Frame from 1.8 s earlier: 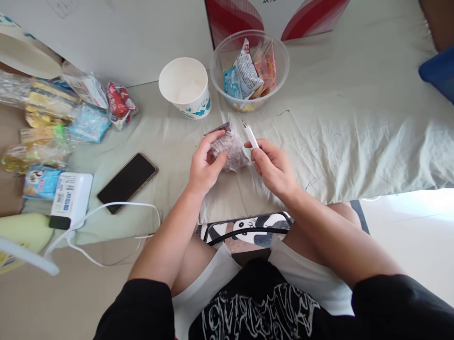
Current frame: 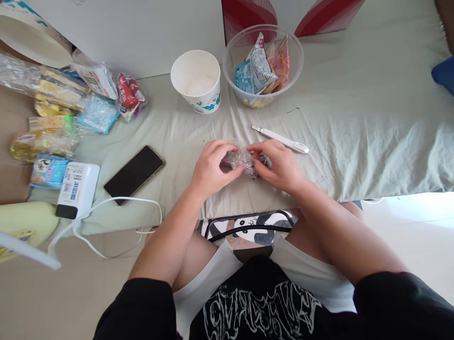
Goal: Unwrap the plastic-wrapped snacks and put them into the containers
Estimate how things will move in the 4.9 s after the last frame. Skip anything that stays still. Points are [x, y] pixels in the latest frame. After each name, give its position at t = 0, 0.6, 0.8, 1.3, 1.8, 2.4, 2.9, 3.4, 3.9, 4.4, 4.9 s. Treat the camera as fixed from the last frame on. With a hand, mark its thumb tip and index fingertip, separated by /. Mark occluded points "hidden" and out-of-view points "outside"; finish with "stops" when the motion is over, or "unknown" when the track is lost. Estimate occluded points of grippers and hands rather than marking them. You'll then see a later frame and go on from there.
dark brown snack packets: [240, 161] [251, 150] [247, 149] [247, 147] [248, 150] [248, 157] [247, 163] [250, 166] [252, 164] [270, 144] [247, 38]
clear plastic wrap: [243, 161] [233, 148] [240, 149] [253, 147] [240, 158] [245, 166] [241, 174] [236, 177] [231, 180] [235, 172] [245, 154]
left hand: [238, 163]/[234, 153] [213, 147]/[204, 129] [220, 151]/[219, 136] [200, 161]/[202, 162] [218, 163]/[222, 158] [223, 146]/[224, 152] [227, 147]/[223, 157] unknown
right hand: [257, 159]/[244, 152] [274, 151]/[264, 131] [269, 151]/[260, 149] [323, 140]/[316, 136] [269, 175]/[262, 178] [269, 167]/[259, 158] [257, 171]/[245, 153] [253, 171]/[247, 157] [250, 171]/[247, 157] [271, 154]/[271, 150] [248, 46]/[257, 22]

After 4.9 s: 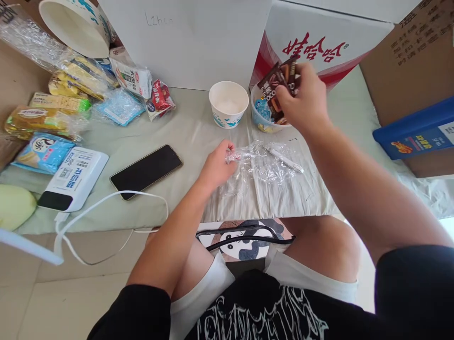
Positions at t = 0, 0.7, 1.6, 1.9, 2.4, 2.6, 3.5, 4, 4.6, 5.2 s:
dark brown snack packets: [279, 88] [262, 103] stops
clear plastic wrap: [261, 165] [254, 165] [249, 166] [249, 168] [240, 180] [236, 182] [255, 169] [257, 166] [251, 163] [256, 172]
left hand: [233, 166]/[233, 155] [231, 168]/[231, 158] [238, 152]/[230, 154] [226, 148]/[220, 149] [215, 144]/[211, 143] [212, 150]/[204, 143] [221, 179]/[219, 183] [228, 177]/[223, 152] [220, 150]/[214, 157] [230, 163]/[222, 167]
right hand: [278, 92]/[285, 81] [257, 93]/[262, 99] [270, 182]/[264, 172] [278, 190]/[273, 193] [273, 202]/[265, 195] [271, 197]/[263, 191] [291, 184]/[289, 177] [290, 172]/[292, 158] [295, 167]/[289, 166] [293, 167]/[293, 172]

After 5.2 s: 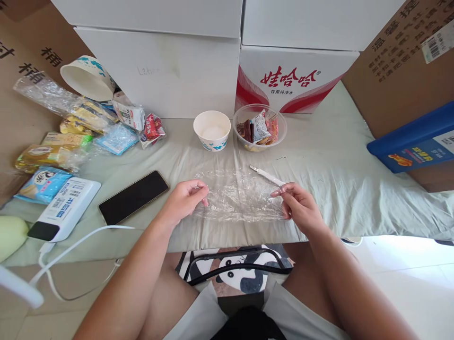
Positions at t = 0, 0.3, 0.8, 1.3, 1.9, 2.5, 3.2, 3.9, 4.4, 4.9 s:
clear plastic wrap: [240, 195] [237, 186] [237, 190] [234, 194] [237, 196] [244, 219] [246, 193] [252, 214] [251, 208] [246, 195]
left hand: [212, 188]/[206, 192] [206, 178]/[201, 179] [202, 183]/[197, 174] [197, 186]/[196, 174] [204, 189]/[200, 175] [221, 202]/[225, 187] [247, 197]/[245, 192] [240, 191]/[238, 192] [234, 196]/[236, 195] [231, 189]/[234, 176]
right hand: [277, 190]/[281, 194] [271, 189]/[274, 188] [272, 193]/[277, 182] [274, 192]/[275, 186] [272, 200]/[276, 183] [253, 222]/[249, 187] [251, 196]/[255, 193] [259, 211]/[255, 189] [268, 182]/[265, 173] [260, 183]/[262, 166]

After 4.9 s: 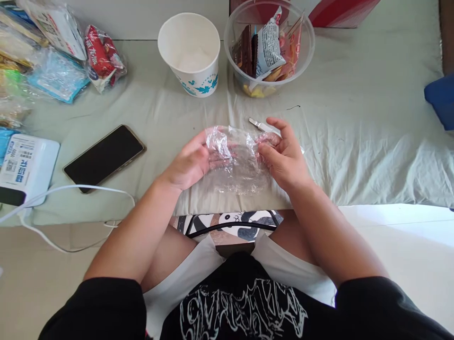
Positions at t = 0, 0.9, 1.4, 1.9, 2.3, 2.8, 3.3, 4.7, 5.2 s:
clear plastic wrap: [238, 159] [241, 161] [237, 147] [246, 136] [239, 152] [237, 168] [237, 166] hidden hidden
red and white snack packets: [104, 58] [104, 58] [104, 58] [104, 58] [104, 58] [104, 58] [104, 58] [102, 66] [112, 43]
clear plastic wrap: [105, 61] [105, 61] [105, 61] [105, 61] [105, 61] [105, 61] [105, 61] [101, 70] [113, 52]
left hand: [214, 150]/[223, 133] [212, 142]/[213, 154] [221, 153]/[216, 137] [228, 146]/[223, 134] [243, 153]/[234, 156] [240, 172]/[220, 176] [234, 163]/[232, 160] [185, 152]/[196, 161] [194, 161]/[204, 164]
right hand: [258, 143]/[263, 119] [264, 144]/[263, 153] [249, 158]/[259, 130] [249, 152]/[259, 155] [241, 152]/[248, 147] [235, 170]/[243, 169] [236, 170]/[244, 165] [116, 102]/[92, 75] [117, 98]/[118, 95]

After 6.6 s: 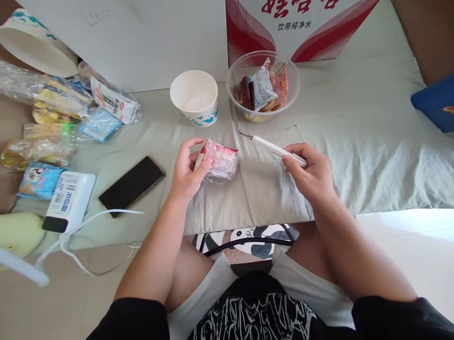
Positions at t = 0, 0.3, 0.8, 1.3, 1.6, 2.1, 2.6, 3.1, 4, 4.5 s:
white utility knife: [277, 149] [253, 163] [249, 167] [259, 165] [266, 155] stops
red and white snack packets: [219, 161] [218, 159] [222, 161] [207, 155] [190, 147] [238, 171] [240, 174] [235, 167] [233, 171] [232, 172]
clear plastic wrap: [220, 163] [220, 162] [223, 163] [208, 158] [190, 148] [237, 173] [227, 168] [238, 166] [234, 181] [232, 199]
left hand: [213, 158]/[204, 141] [221, 171]/[213, 142] [222, 173]/[219, 145] [208, 170]/[192, 136] [187, 162]/[175, 133] [238, 188]/[234, 162] [214, 165]/[210, 164] [196, 160]/[190, 153] [216, 198]/[219, 201] [214, 176]/[212, 162]
right hand: [280, 158]/[279, 157] [261, 168]/[257, 169] [258, 171]/[252, 174] [263, 169]/[257, 171] [271, 162]/[267, 163] [267, 164]/[263, 154] [259, 177]/[251, 177] [291, 158]/[285, 158] [258, 192]/[255, 194] [255, 178]/[248, 161]

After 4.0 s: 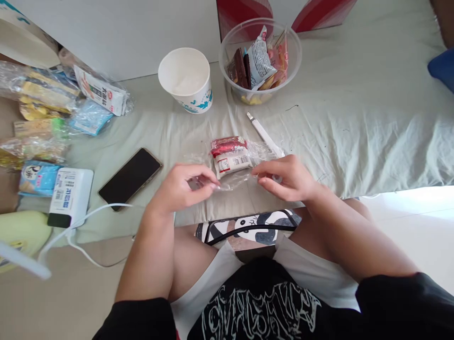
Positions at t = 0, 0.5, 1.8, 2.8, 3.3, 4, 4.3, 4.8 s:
red and white snack packets: [231, 157] [230, 159] [241, 153] [276, 68] [282, 83] [254, 57] [243, 45] [266, 61]
clear plastic wrap: [233, 168] [231, 186] [227, 182] [235, 176] [236, 173] [238, 172] stops
left hand: [215, 186]/[218, 189] [212, 164]/[209, 149] [222, 160]/[219, 152] [208, 157]/[214, 154] [210, 157]/[215, 156] [211, 158]/[216, 156] stops
right hand: [258, 177]/[255, 180] [254, 163]/[246, 147] [241, 165]/[237, 143] [269, 72]/[274, 55] [279, 97]/[268, 68] unknown

